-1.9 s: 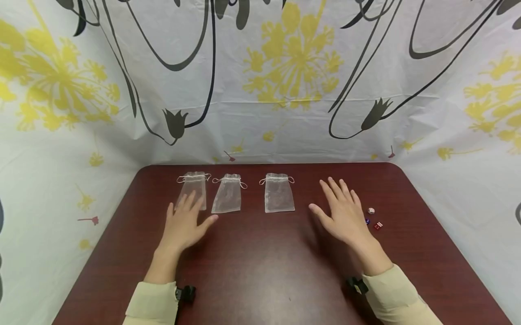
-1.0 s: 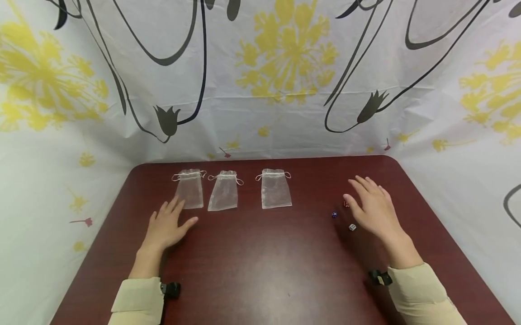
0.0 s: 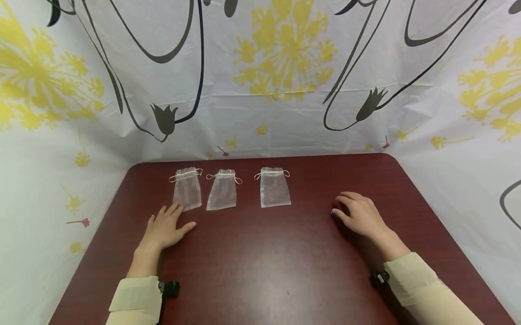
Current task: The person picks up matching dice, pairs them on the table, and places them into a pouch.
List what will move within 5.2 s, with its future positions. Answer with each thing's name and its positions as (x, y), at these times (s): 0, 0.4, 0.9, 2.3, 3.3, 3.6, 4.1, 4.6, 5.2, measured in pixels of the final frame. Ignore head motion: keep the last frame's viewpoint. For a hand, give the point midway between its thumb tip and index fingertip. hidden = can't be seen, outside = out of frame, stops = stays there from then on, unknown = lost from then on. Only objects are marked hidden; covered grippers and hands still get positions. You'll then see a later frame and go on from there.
blue die: (333, 214) (334, 212) (333, 210) (273, 221) (243, 245) stops
right hand: (339, 205) (338, 211) (338, 210) (277, 222) (249, 247) (249, 247) (254, 221) (266, 201) (295, 199)

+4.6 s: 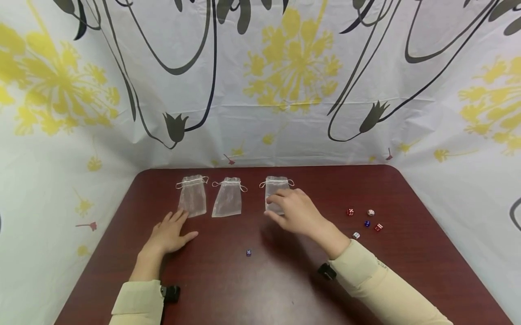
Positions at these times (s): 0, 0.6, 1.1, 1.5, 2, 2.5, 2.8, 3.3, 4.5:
blue die: (367, 224) (367, 224) (367, 224) (367, 224) (367, 224) (367, 224) hidden hidden (360, 212)
right hand: (271, 208) (300, 206) (330, 204) (359, 202) (378, 204) (372, 214) (371, 219) (371, 224) (362, 214)

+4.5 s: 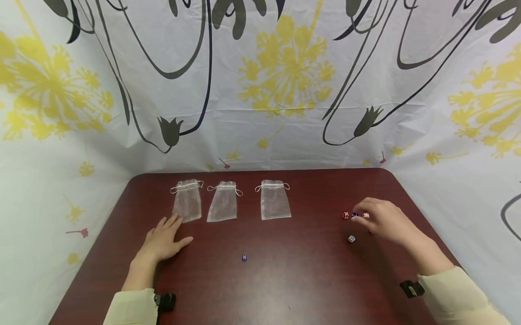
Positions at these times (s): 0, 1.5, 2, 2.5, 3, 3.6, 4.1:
blue die: (355, 215) (279, 229) (266, 245) (261, 254) stops
right hand: (357, 217) (282, 230) (269, 248) (264, 257) (269, 244) (274, 233) (275, 235)

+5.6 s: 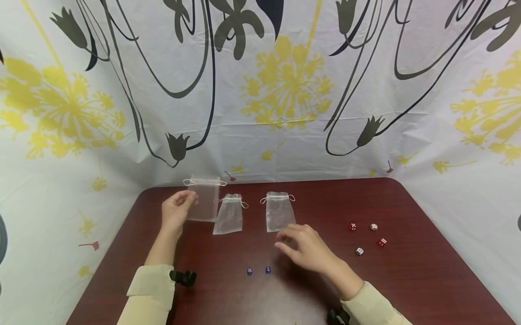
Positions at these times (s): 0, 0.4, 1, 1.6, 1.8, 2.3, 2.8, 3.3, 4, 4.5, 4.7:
sheer white drawstring pouch: (203, 200) (209, 199) (230, 202) (252, 212) (258, 217) (260, 215) (260, 218) (258, 226) (254, 231) (262, 233) (258, 224)
left hand: (201, 194) (206, 194) (227, 199) (248, 208) (254, 213) (253, 206) (255, 212) (250, 212) (250, 207) (256, 215) (250, 212)
right hand: (281, 243) (282, 240) (279, 224) (277, 210) (278, 209) (279, 209) (280, 210) (281, 215) (276, 215) (272, 218) (272, 218)

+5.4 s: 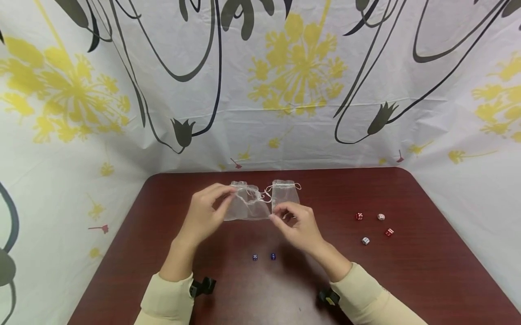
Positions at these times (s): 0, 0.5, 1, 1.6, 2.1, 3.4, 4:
blue die: (255, 257) (255, 257) (255, 257) hidden hidden (280, 221) (279, 194)
left hand: (241, 194) (239, 193) (242, 195) (242, 197) (241, 199) (242, 200) (248, 202)
right hand: (276, 216) (260, 236) (255, 246) (255, 257) (256, 254) (283, 223) (281, 196)

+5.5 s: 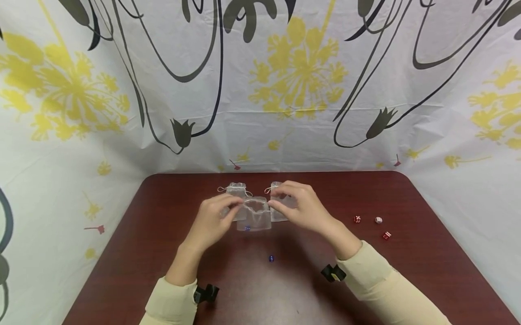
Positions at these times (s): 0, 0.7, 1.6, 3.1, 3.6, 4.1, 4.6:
blue die: (270, 258) (270, 258) (270, 258) (272, 248) (283, 212) (288, 197) (266, 201)
left hand: (248, 205) (245, 205) (244, 205) (244, 206) (244, 207) (246, 207) (257, 211)
right hand: (274, 201) (277, 213) (271, 242) (276, 249) (287, 214) (291, 200) (271, 204)

